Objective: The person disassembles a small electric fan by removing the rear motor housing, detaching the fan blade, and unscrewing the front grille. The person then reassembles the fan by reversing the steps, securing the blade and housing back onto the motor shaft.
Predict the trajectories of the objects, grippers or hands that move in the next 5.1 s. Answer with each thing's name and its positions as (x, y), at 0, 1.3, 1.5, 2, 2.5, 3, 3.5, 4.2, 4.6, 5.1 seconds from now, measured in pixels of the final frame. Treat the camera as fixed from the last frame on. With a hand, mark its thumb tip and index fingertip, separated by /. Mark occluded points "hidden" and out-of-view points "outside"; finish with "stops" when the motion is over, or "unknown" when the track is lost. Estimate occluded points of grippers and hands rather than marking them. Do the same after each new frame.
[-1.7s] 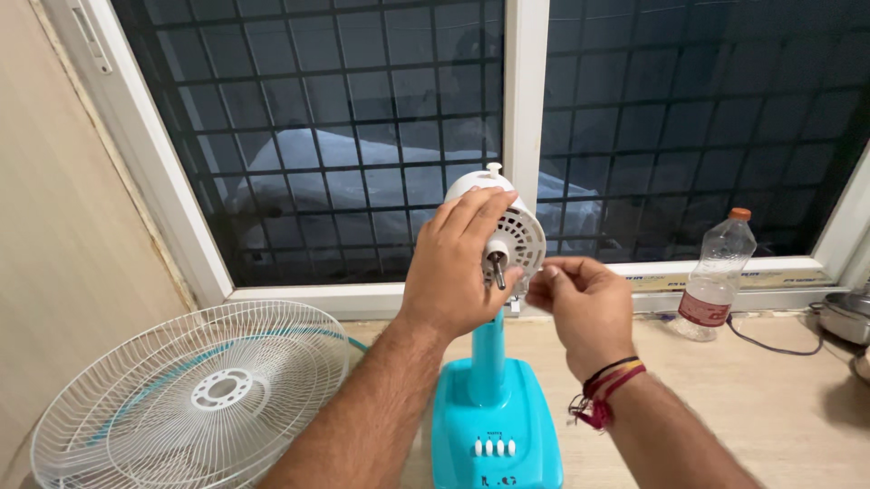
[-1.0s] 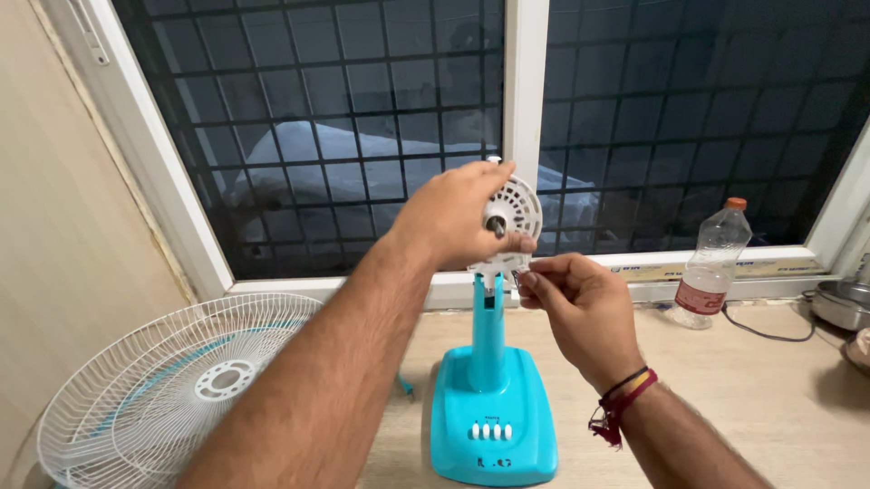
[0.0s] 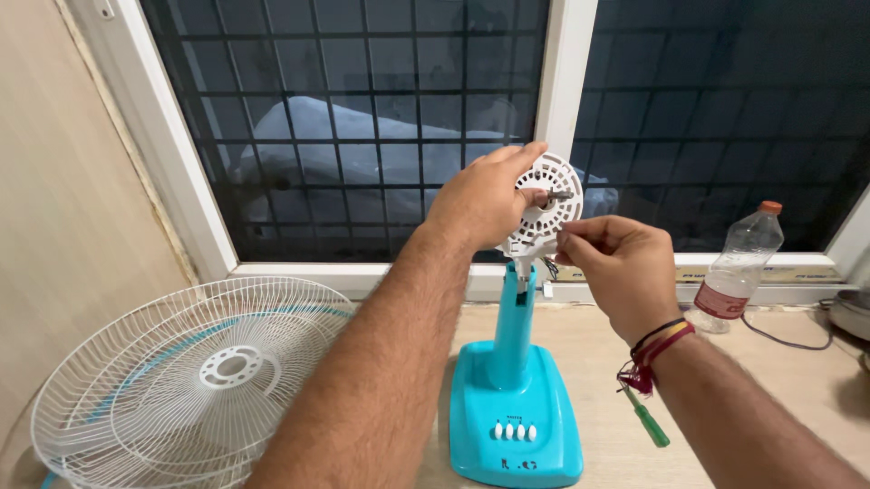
turquoise table fan with white motor housing: (515, 319) (511, 321) (515, 334) (510, 319) (501, 320) (498, 322) (499, 321) (514, 331) (511, 328) (511, 324)
left hand: (544, 197)/(543, 145) (519, 278)/(504, 150) (580, 267)/(468, 174) (564, 248)/(505, 221) (559, 252)/(482, 217) (558, 258)/(490, 225) (555, 259)/(492, 235) (505, 237)/(488, 159) (514, 234)/(514, 162) (512, 246)/(516, 173)
right hand: (566, 236)/(561, 231) (543, 197)/(550, 214) (560, 212)/(558, 207) (530, 196)/(551, 216) (532, 207)/(548, 227) (534, 188)/(561, 238) (541, 170)/(559, 222) (525, 233)/(538, 256) (516, 244)/(529, 272) (513, 263)/(527, 290)

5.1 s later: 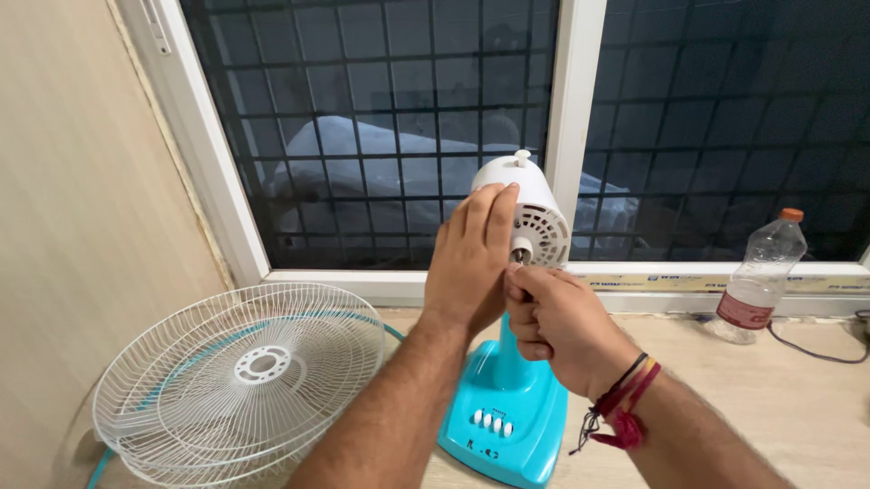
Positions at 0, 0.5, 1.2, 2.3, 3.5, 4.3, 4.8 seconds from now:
turquoise table fan with white motor housing: (511, 329) (514, 326) (511, 324) (517, 321) (515, 314) stops
left hand: (514, 255)/(514, 187) (517, 278)/(521, 200) (540, 208)/(545, 201) (549, 206)/(547, 201) (559, 205)/(549, 190) (549, 204)/(543, 195) (545, 201)/(544, 196)
right hand: (513, 271)/(525, 297) (518, 274)/(536, 308) (515, 278)/(525, 304) (525, 281)/(547, 289) (549, 276)/(551, 279) (543, 269)/(546, 275) (544, 272)/(546, 289)

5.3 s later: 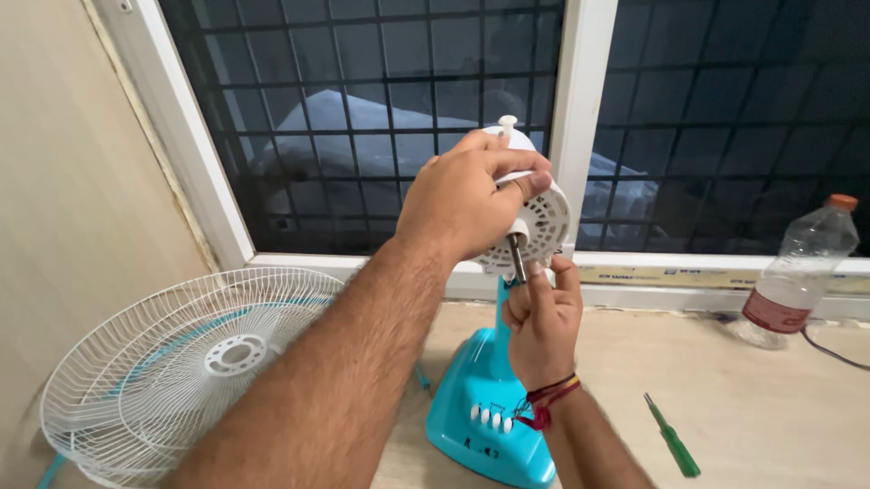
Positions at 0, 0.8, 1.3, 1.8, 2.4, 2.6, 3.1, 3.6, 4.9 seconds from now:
left hand: (544, 180)/(542, 176) (539, 179)/(511, 145) (544, 182)/(511, 145) (533, 182)/(458, 151) (532, 176)/(494, 184) (534, 173)/(498, 182) (533, 177)/(493, 186) (531, 182)/(493, 200) (553, 178)/(532, 210)
right hand: (535, 266)/(540, 256) (528, 265)/(538, 252) (538, 270)/(533, 256) (552, 253)/(552, 261) (550, 252)/(549, 246) (552, 262)/(546, 267) (527, 272)/(546, 261) (531, 264)/(534, 231) (525, 269)/(521, 261)

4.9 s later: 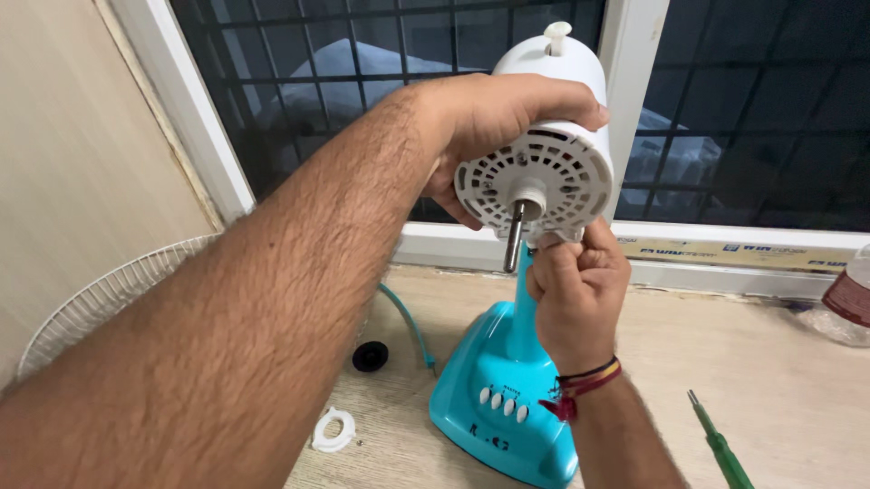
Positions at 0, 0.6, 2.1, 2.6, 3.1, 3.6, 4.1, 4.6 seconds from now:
left hand: (597, 117)/(565, 165) (596, 115)/(562, 157) (587, 117)/(558, 156) (604, 108)/(563, 152) (621, 121)/(557, 142) (464, 180)/(474, 163) (567, 267)/(539, 218) (550, 282)/(531, 229)
right hand: (552, 236)/(548, 227) (566, 230)/(548, 226) (571, 225)/(562, 223) (535, 251)/(571, 202) (576, 226)/(555, 279) (550, 207)/(567, 264) (537, 206)/(543, 259) (541, 159)/(559, 207)

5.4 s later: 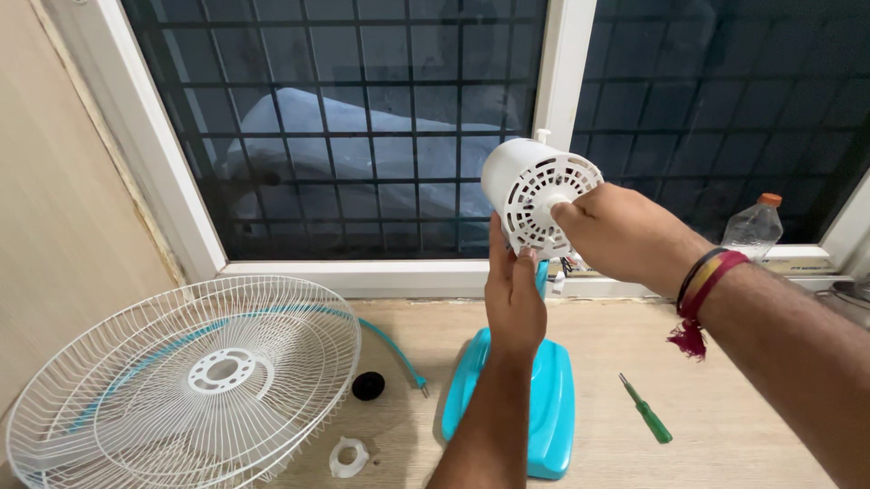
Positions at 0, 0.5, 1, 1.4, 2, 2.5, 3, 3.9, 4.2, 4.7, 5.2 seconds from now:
left hand: (525, 253)/(500, 213) (529, 249)/(499, 213) (588, 257)/(503, 224) (585, 252)/(511, 225) (590, 245)/(518, 236) (587, 248)/(526, 240) (550, 243)/(518, 239) (562, 213)/(563, 144) (567, 217)/(581, 155) (565, 221)/(576, 156) (572, 224)/(557, 155)
right hand: (561, 208)/(568, 227) (557, 206)/(560, 225) (554, 217)/(596, 227) (595, 234)/(571, 137) (591, 242)/(569, 138) (589, 245)/(573, 140) (592, 235)/(574, 133) (612, 282)/(601, 279) (624, 230)/(608, 228) (605, 228)/(597, 221) (601, 227)/(594, 223)

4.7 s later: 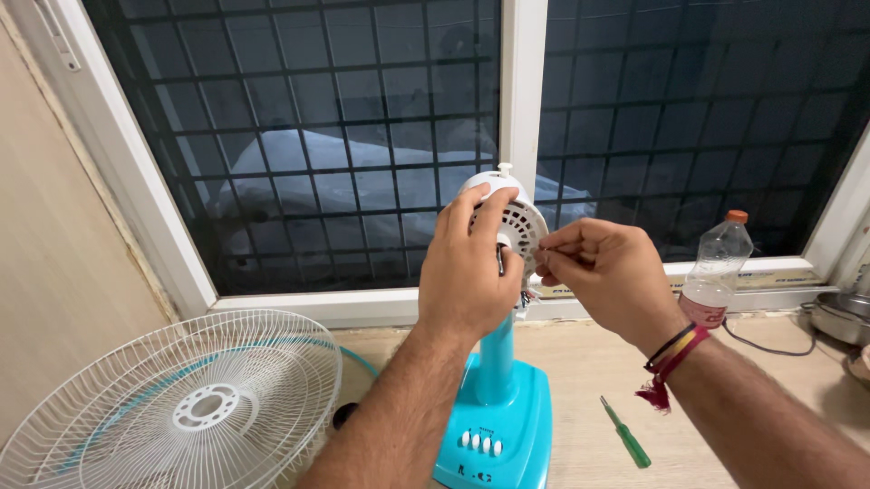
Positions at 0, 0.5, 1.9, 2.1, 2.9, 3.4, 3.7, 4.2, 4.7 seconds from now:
turquoise table fan with white motor housing: (498, 337) (498, 331) (504, 341) (504, 341) (505, 346) (507, 339) (504, 321) (499, 324) (506, 319)
left hand: (504, 251)/(508, 191) (511, 254)/(493, 190) outside/(454, 466) outside/(441, 477) (399, 487)/(397, 486) (404, 481)/outside (422, 488)/outside (507, 467)/(499, 469) (520, 459)/(505, 434)
right hand: (547, 256)/(540, 249) (544, 255)/(539, 251) outside/(534, 482) outside outside outside/(453, 462) (488, 486)/(468, 450) (515, 480)/(504, 457) (579, 450)/(574, 443)

